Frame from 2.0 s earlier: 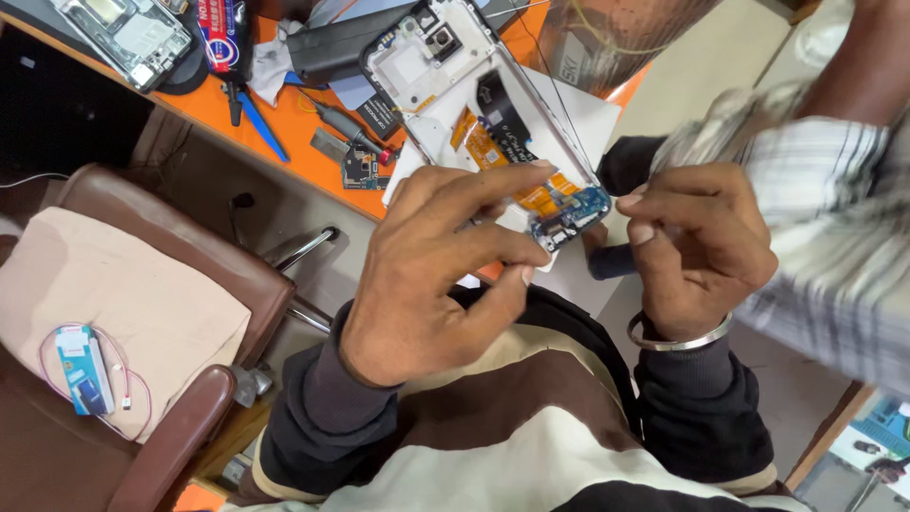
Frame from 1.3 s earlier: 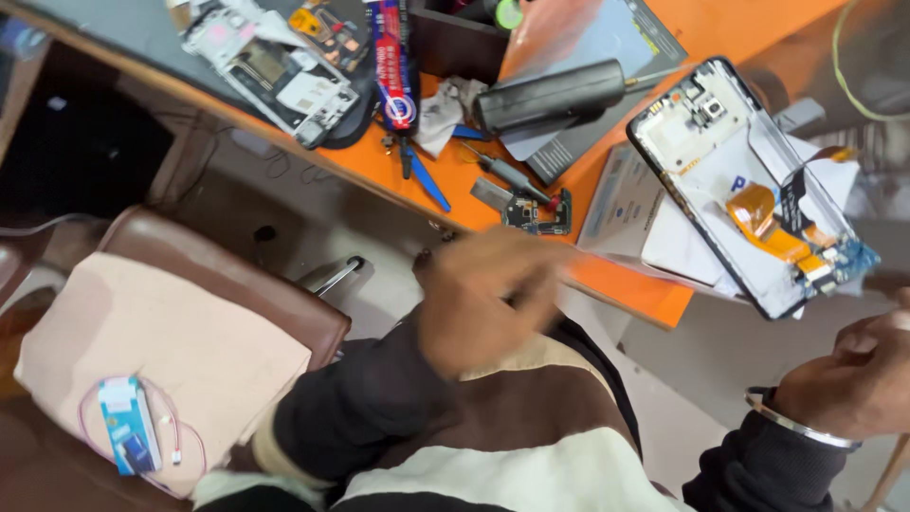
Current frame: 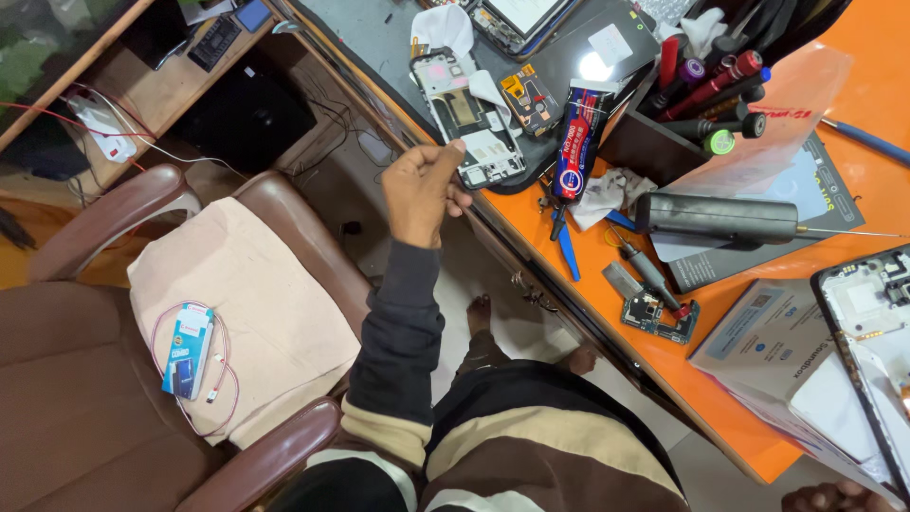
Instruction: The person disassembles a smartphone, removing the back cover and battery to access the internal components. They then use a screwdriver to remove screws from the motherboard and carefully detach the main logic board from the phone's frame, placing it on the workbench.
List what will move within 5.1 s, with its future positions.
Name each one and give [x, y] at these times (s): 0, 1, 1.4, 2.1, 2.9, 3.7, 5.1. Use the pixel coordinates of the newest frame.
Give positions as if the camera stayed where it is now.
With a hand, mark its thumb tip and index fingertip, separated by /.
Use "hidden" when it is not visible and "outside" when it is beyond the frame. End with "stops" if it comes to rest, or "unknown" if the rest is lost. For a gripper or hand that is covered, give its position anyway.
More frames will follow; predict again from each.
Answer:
silver phone midframe with pink patches: [466, 118] [620, 199] [564, 227] [388, 217] [495, 215] [566, 250] [489, 247]
thin metal pry blade: [621, 280] hidden hidden hidden [622, 341] [607, 394] [608, 361]
small square speaker module: [473, 175] [642, 349] [608, 374] [447, 329] [501, 326] [591, 368] [600, 345]
left hand: [457, 142]/[458, 161] [613, 310]/[588, 311] [550, 277]/[621, 225] [356, 248]/[452, 196] [400, 198]/[549, 173] [478, 275]/[622, 215] [462, 327]/[534, 172]
right hand: [842, 441]/[817, 443] [699, 352]/[662, 349] [654, 361]/[626, 371] [604, 285]/[615, 264] [613, 342]/[629, 335] [602, 397]/[641, 389] [591, 366]/[630, 381]

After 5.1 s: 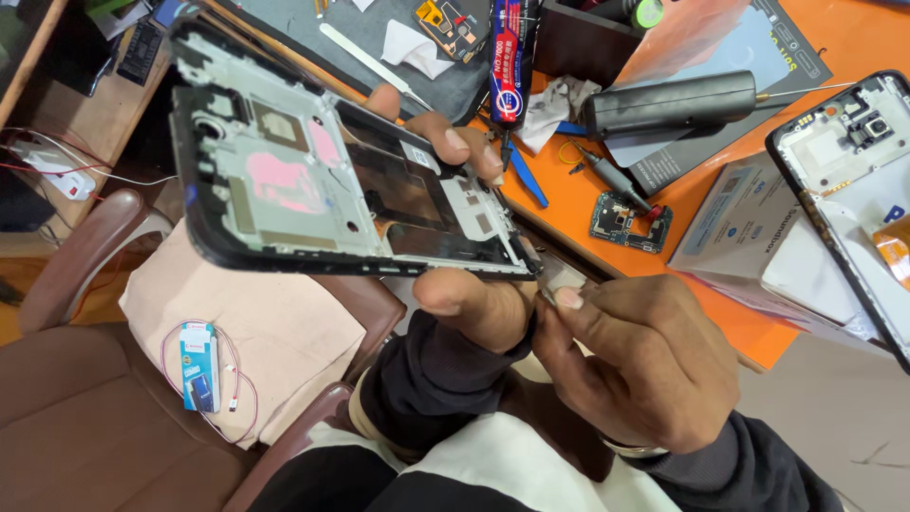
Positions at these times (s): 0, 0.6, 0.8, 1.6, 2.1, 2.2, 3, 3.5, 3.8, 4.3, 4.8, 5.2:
silver phone midframe with pink patches: [355, 171] [377, 165] [423, 161] [417, 143] [355, 113] [370, 94] [398, 74] stops
thin metal pry blade: [559, 279] [564, 285] [536, 281] [642, 224] [633, 245] [629, 247] [684, 327] [716, 332] [682, 328] [680, 316] hidden hidden
small square speaker module: [529, 260] [543, 267] [536, 261] [627, 252] [625, 267] [621, 271] [661, 341] [700, 338] [681, 317] [678, 319] [859, 418] outside
left hand: [360, 269]/[437, 90] [333, 274]/[450, 109] [354, 220]/[510, 119] [341, 164]/[467, 111] [316, 101]/[348, 72] [348, 77]/[365, 62] [435, 128]/[401, 108] [729, 366]/[752, 294] [680, 355]/[689, 291] [666, 350]/[678, 298] [843, 439]/outside outside
right hand: [546, 289]/[581, 293] [561, 285]/[593, 291] [542, 285]/[569, 275] [669, 239]/[616, 233] [658, 264]/[625, 252] [652, 264]/[622, 253] [712, 340]/[684, 330] [736, 350]/[724, 331] [693, 362]/[706, 352] [703, 331]/[712, 318] [800, 466]/[883, 440] [867, 472]/outside

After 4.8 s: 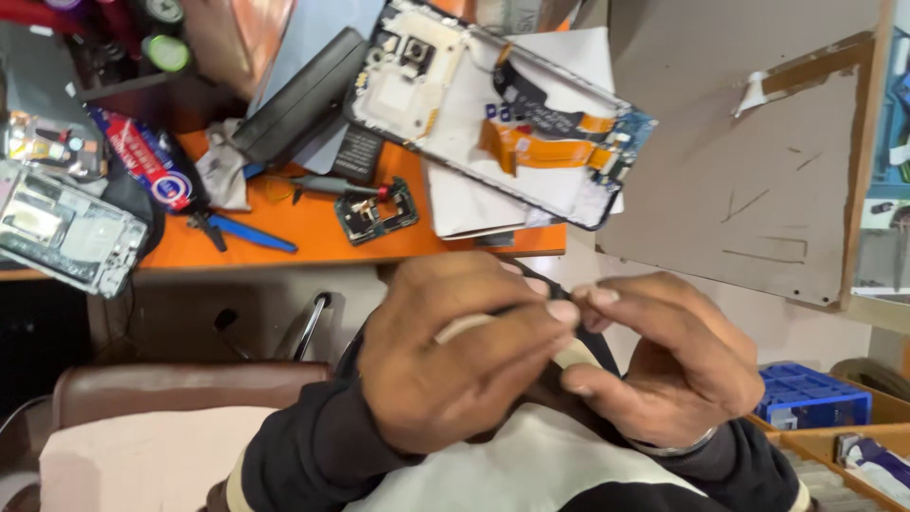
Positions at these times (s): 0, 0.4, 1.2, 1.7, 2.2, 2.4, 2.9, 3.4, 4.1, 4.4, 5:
small square speaker module: [566, 302] [625, 296] [632, 228] [597, 213] [596, 219] [592, 210] [585, 200] [582, 205] [586, 199] [585, 197] [570, 206]
left hand: [560, 332]/[564, 311] [625, 321]/[643, 304] [592, 209]/[640, 158] [566, 195]/[623, 130] [538, 165]/[581, 103] [540, 167]/[579, 105] [548, 175]/[581, 112] [564, 191]/[590, 115] [571, 191]/[593, 108] [569, 191]/[593, 105] [554, 200]/[578, 165]
right hand: [571, 355]/[609, 293] [608, 330]/[653, 272] [625, 256]/[664, 212] [587, 242]/[635, 199] [590, 246]/[632, 208] [588, 236]/[630, 201] [579, 230]/[637, 191] [596, 208]/[632, 189] [607, 195]/[612, 165] [603, 192]/[624, 172] [611, 191]/[612, 183]

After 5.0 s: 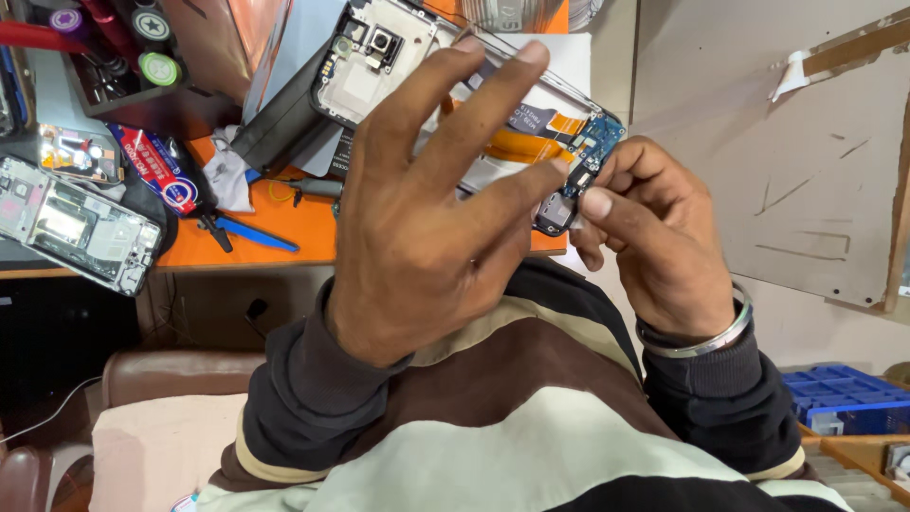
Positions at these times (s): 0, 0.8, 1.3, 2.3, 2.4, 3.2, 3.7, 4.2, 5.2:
phone frame with orange and black flex cables: [469, 114] [464, 120] [465, 117] [463, 115] [462, 114] [485, 119] [504, 88] [479, 64] [457, 52]
small square speaker module: [555, 212] [556, 217] [551, 217] [541, 213] [541, 213] [545, 229] [548, 235] hidden hidden
left hand: [525, 210]/[545, 176] [561, 234]/[545, 210] [558, 234]/[544, 200] [557, 241]/[532, 191] [558, 243]/[532, 192] [559, 252]/[532, 198] [492, 258]/[496, 265] [451, 234]/[505, 265] [435, 222]/[479, 233]
right hand: [596, 197]/[598, 187] [578, 200]/[594, 189] [580, 201]/[591, 197] [568, 205]/[588, 188] [567, 202]/[592, 194] [630, 182]/[608, 197] [678, 192]/[639, 204] [604, 195]/[596, 229] [570, 189]/[578, 228]

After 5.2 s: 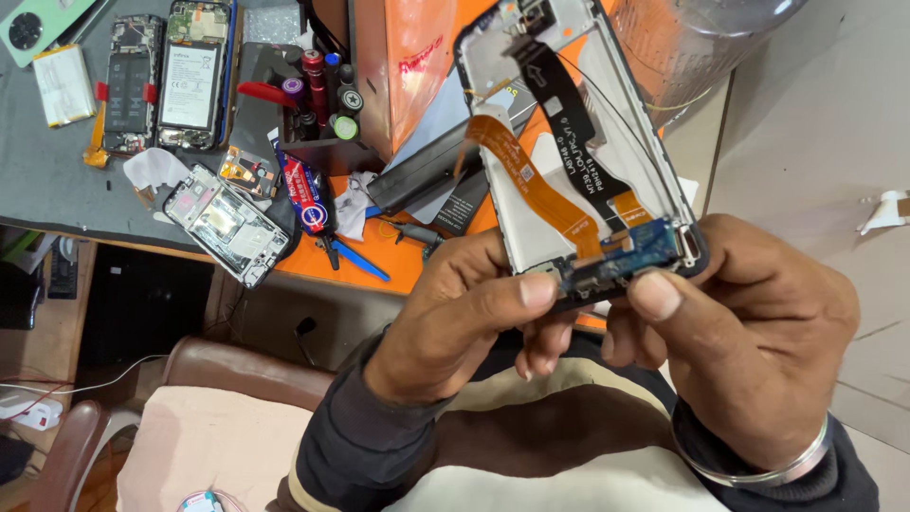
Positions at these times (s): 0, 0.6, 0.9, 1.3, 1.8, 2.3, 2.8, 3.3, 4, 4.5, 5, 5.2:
phone frame with orange and black flex cables: [576, 154] [562, 142] [560, 146] [528, 149] [561, 178] [562, 197] [594, 246] [566, 226] [578, 219] [568, 219] stops
small square speaker module: hidden hidden hidden hidden hidden hidden [691, 321] [670, 291] [669, 289] stops
left hand: [538, 278]/[566, 295] [536, 263]/[560, 262] [542, 256]/[574, 282] [540, 261]/[557, 298] [535, 272]/[550, 319] [599, 341]/[624, 369] [663, 363]/[689, 383] [637, 404]/[652, 403] [680, 322]/[694, 289] [654, 313]/[661, 288] stops
right hand: [655, 274]/[655, 308] [624, 268]/[631, 300] [654, 251]/[642, 261] [650, 257]/[635, 273] [664, 284]/[638, 293] [730, 300]/[701, 300] [756, 266]/[727, 286] [724, 233]/[696, 239] [670, 285]/[725, 189] [673, 272]/[706, 192] [710, 241]/[714, 206] [696, 235]/[714, 188]

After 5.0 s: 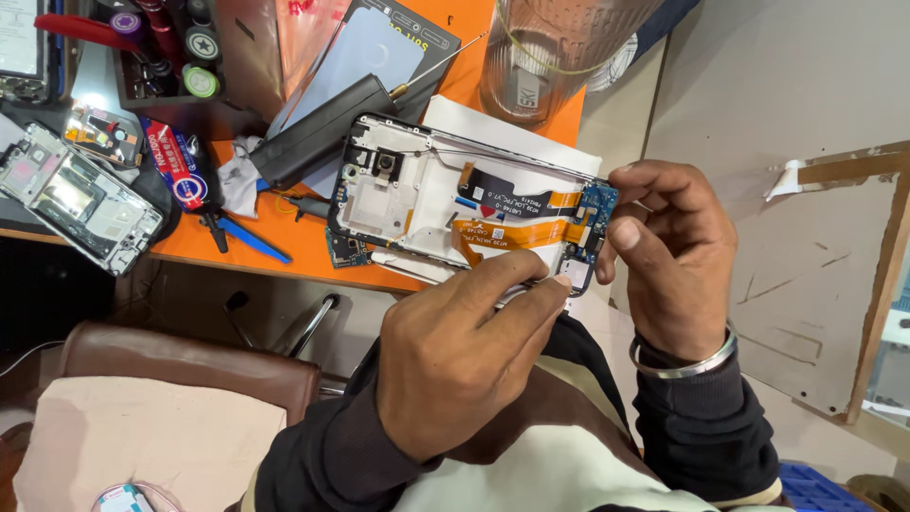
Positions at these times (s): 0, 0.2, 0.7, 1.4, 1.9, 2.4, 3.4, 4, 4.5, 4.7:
left hand: [553, 310]/[559, 286] [553, 306]/[560, 282] [554, 310]/[555, 285] [582, 322]/[572, 231] [580, 322]/[577, 235] [578, 313]/[576, 233] [578, 310]/[585, 239] [575, 302]/[585, 236] [569, 304]/[575, 235] [568, 301]/[574, 233]
right hand: [619, 225]/[626, 186] [605, 218]/[626, 167] [608, 212]/[622, 164] [606, 203]/[624, 163] [604, 206]/[623, 162] [597, 200]/[610, 154] [597, 218]/[639, 159] [593, 245]/[644, 162] [605, 246]/[634, 140] [600, 244]/[632, 137]

